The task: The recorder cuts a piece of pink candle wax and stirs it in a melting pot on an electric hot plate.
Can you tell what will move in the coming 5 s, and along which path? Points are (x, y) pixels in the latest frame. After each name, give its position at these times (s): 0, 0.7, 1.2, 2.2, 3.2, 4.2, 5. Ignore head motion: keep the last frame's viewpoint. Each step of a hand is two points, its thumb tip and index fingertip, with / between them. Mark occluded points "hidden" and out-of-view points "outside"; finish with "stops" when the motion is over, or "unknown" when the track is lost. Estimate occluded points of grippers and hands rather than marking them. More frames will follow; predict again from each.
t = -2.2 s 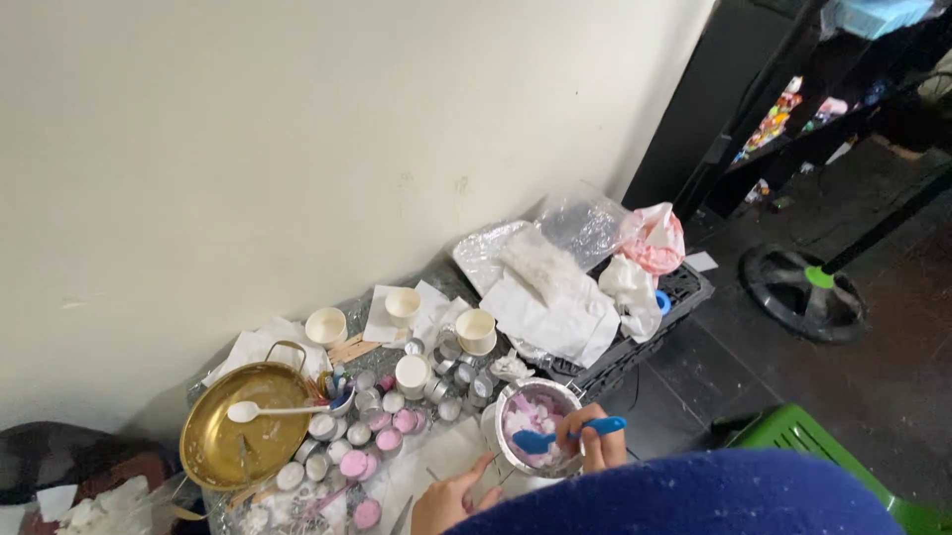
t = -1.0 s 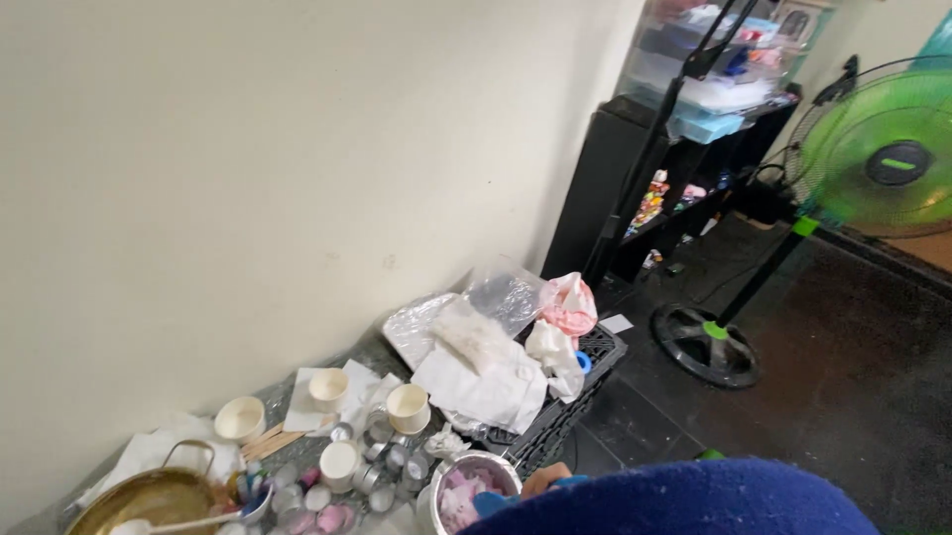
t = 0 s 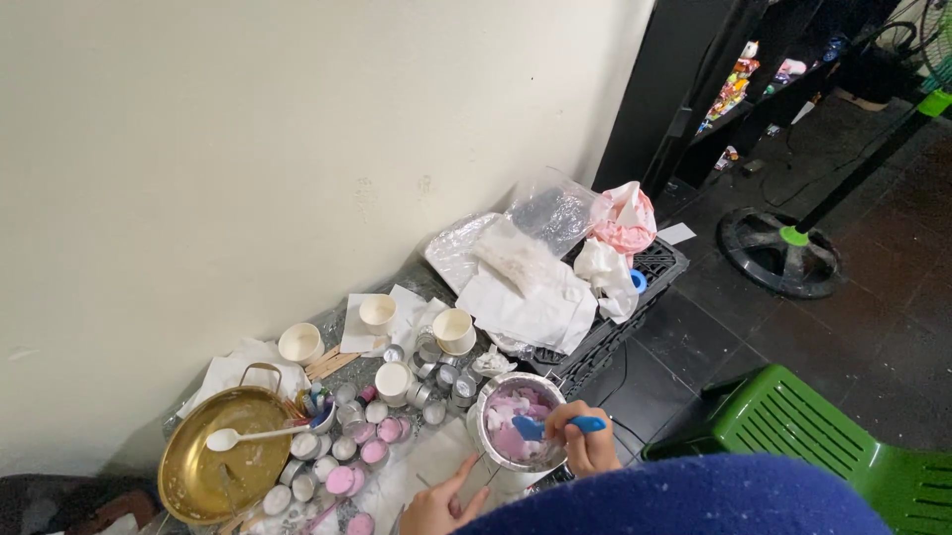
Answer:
right hand: (568, 423)/(556, 424) (560, 414)/(551, 421) (553, 410)/(543, 420) (558, 425)/(551, 427) (564, 419)/(557, 415) (569, 431)/(557, 427) (563, 417)/(554, 418)

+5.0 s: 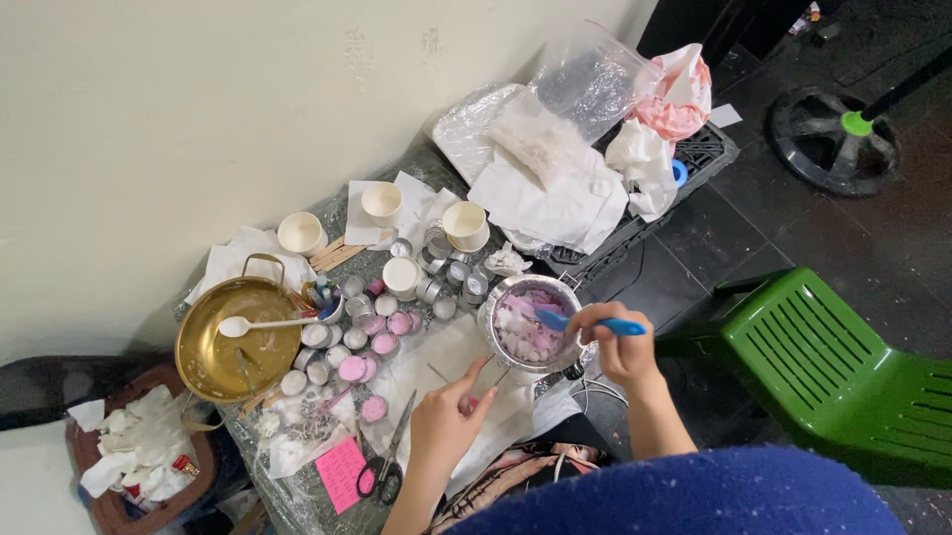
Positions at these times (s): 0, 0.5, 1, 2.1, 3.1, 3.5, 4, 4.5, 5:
blue silicone spatula: (588, 324) (586, 316) (554, 336) (576, 310) (565, 321) (560, 296) (582, 294) (566, 316) (575, 311)
left hand: (494, 393)/(486, 357) (494, 392)/(484, 356) (496, 391)/(486, 354) (506, 387)/(489, 352) (513, 390)/(479, 356) (514, 402)/(487, 362) (506, 402)/(486, 362) stops
right hand: (592, 324)/(581, 324) (585, 313)/(575, 313) (562, 332)/(554, 337) (585, 309)/(570, 305) (574, 297)/(570, 299) (575, 282)/(569, 284) (594, 279)/(586, 279) (587, 305)/(579, 304) (593, 293)/(582, 299)

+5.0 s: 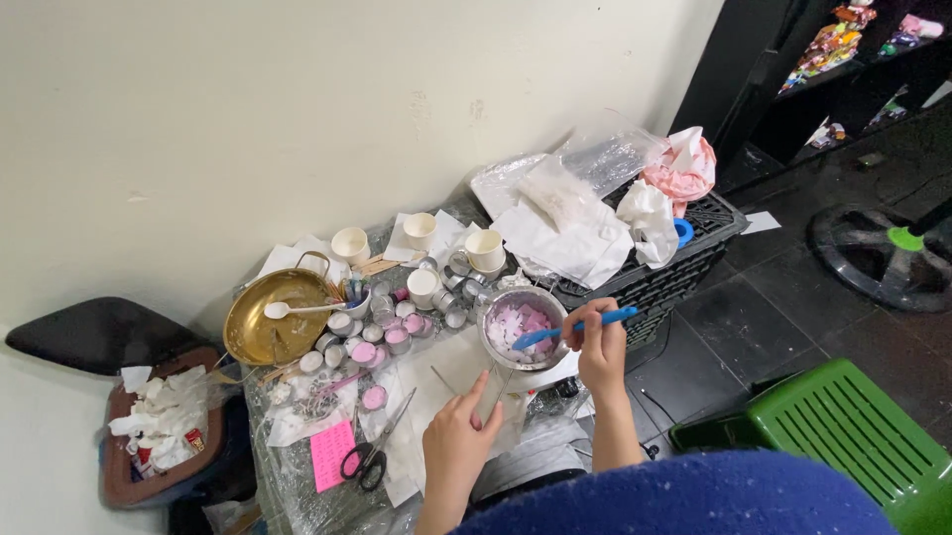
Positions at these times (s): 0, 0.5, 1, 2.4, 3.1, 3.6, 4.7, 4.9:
blue silicone spatula: (573, 327) (557, 324) (565, 312) (540, 303) (552, 315) (547, 323) (574, 315) (561, 317)
right hand: (589, 310)/(580, 318) (571, 304)/(565, 317) (568, 293)/(562, 307) (549, 276)/(544, 294) (565, 286)/(560, 306) (551, 307)/(548, 318) (589, 295)/(579, 304) (571, 296)/(567, 306)

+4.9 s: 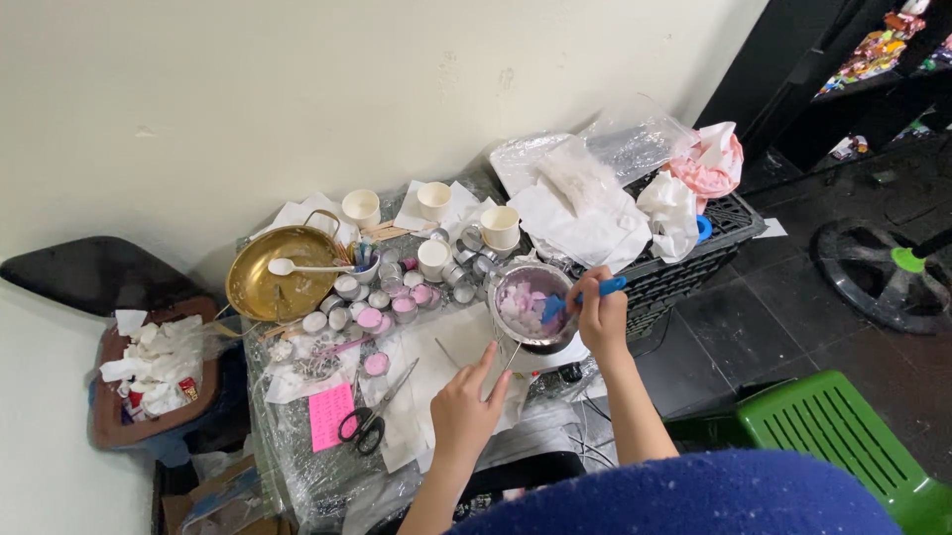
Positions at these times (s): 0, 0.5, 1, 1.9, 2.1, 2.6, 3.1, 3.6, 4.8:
blue silicone spatula: (582, 297) (579, 304) (601, 299) (578, 312) (586, 325) (575, 306) (572, 306) (559, 295) (596, 289)
right hand: (595, 277)/(588, 287) (596, 295)/(587, 299) (617, 284)/(603, 290) (598, 303)/(587, 307) (608, 323)/(592, 319) (593, 293)/(583, 299) (587, 284)/(575, 299) (565, 266)/(557, 284) (604, 263)/(591, 282)

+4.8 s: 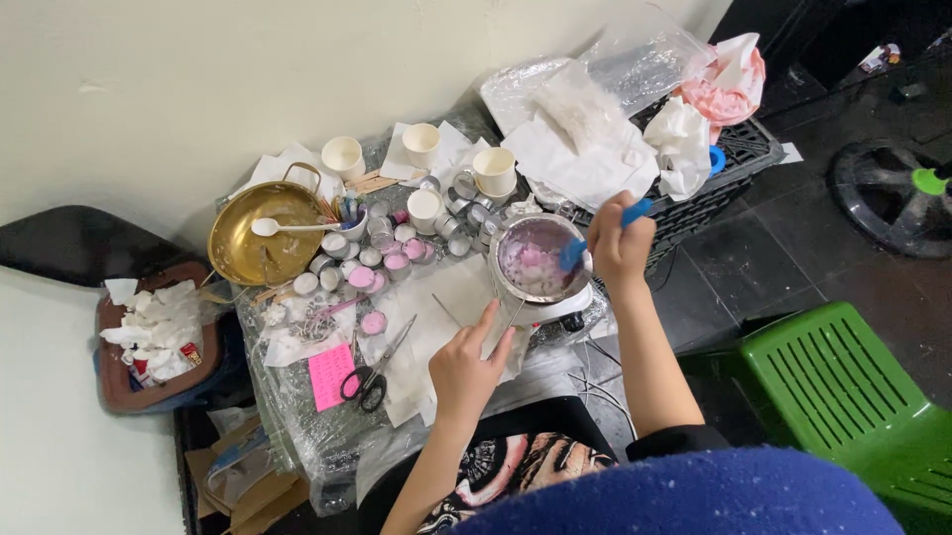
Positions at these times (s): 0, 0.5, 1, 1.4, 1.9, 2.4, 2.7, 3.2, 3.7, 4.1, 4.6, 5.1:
blue silicone spatula: (604, 233) (568, 247) (571, 228) (561, 231) (565, 238) (593, 229) (609, 235) (575, 247) (595, 247) (566, 246) (588, 250) (563, 250)
right hand: (614, 203)/(599, 224) (572, 216)/(566, 236) (579, 198)/(566, 221) (564, 201)/(557, 225) (574, 203)/(569, 227) (594, 201)/(586, 227) (612, 202)/(598, 230) (597, 211)/(586, 236) (605, 213)/(591, 240) (574, 211)/(566, 238) (591, 217)/(588, 245) (571, 219)/(567, 246)

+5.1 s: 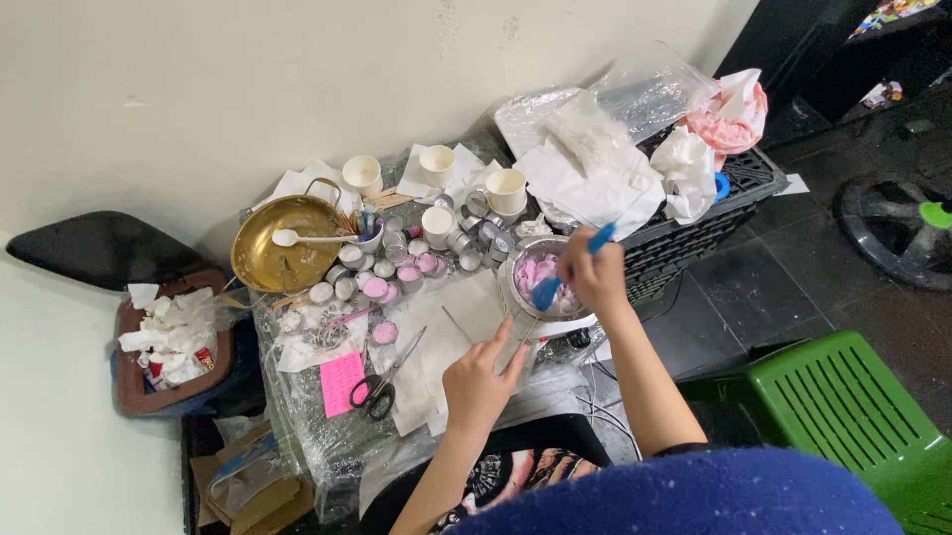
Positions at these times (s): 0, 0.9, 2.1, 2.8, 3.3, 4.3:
blue silicone spatula: (573, 265) (587, 260) (579, 252) (621, 260) (609, 264) (594, 263)
right hand: (580, 235)/(576, 262) (585, 232)/(578, 259) (577, 221)/(573, 251) (617, 232)/(611, 263) (604, 231)/(601, 270) (597, 238)/(589, 266)

